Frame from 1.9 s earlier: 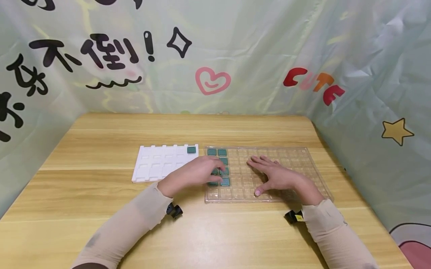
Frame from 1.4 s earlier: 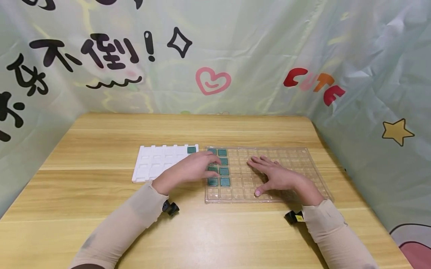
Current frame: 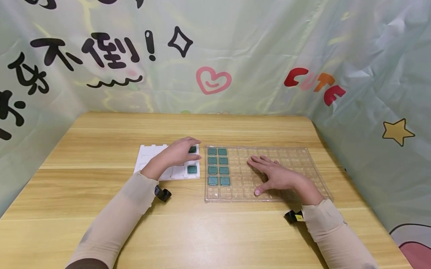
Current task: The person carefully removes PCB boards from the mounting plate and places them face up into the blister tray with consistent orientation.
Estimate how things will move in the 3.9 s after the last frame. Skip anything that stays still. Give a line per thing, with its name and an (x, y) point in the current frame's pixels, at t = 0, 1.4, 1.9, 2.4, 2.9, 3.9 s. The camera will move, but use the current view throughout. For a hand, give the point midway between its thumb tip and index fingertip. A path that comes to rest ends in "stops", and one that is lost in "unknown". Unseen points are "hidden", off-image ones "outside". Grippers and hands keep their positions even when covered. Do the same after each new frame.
small green square PCB: (193, 149) (193, 149) (192, 150) (192, 149) (196, 151) (201, 157)
left hand: (204, 150) (198, 149) (197, 150) (198, 150) (202, 153) (207, 159)

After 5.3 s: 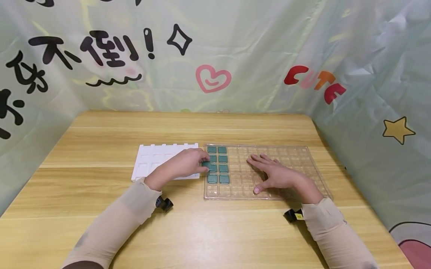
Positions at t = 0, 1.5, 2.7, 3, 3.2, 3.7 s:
small green square PCB: (206, 165) (213, 189) stops
left hand: (212, 167) (220, 192) (220, 193) (219, 193) (219, 194) (215, 183)

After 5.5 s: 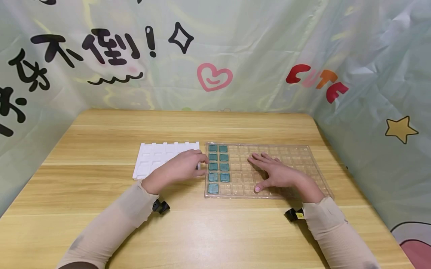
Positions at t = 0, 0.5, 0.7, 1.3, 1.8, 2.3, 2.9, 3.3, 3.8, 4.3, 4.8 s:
small green square PCB: (193, 167) (193, 167) (193, 167) (193, 167) (192, 167) (193, 167) (193, 166) (197, 162) (202, 162) (208, 164) (217, 166)
left hand: (211, 170) (204, 166) (203, 167) (198, 169) (196, 171) (196, 170) (197, 169) (201, 164) (208, 165) (214, 166) (222, 168)

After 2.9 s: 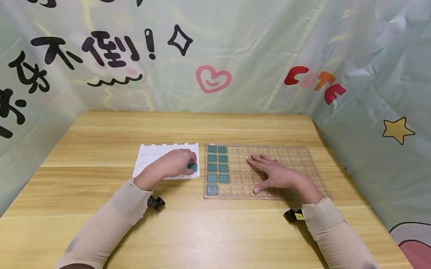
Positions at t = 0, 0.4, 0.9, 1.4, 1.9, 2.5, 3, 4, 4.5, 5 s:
small green square PCB: (193, 167) (196, 164) (202, 164) (207, 166) (216, 167) (223, 178) (225, 187) (224, 189) stops
left hand: (197, 170) (201, 165) (207, 166) (213, 167) (221, 169) (229, 180) (231, 190) stops

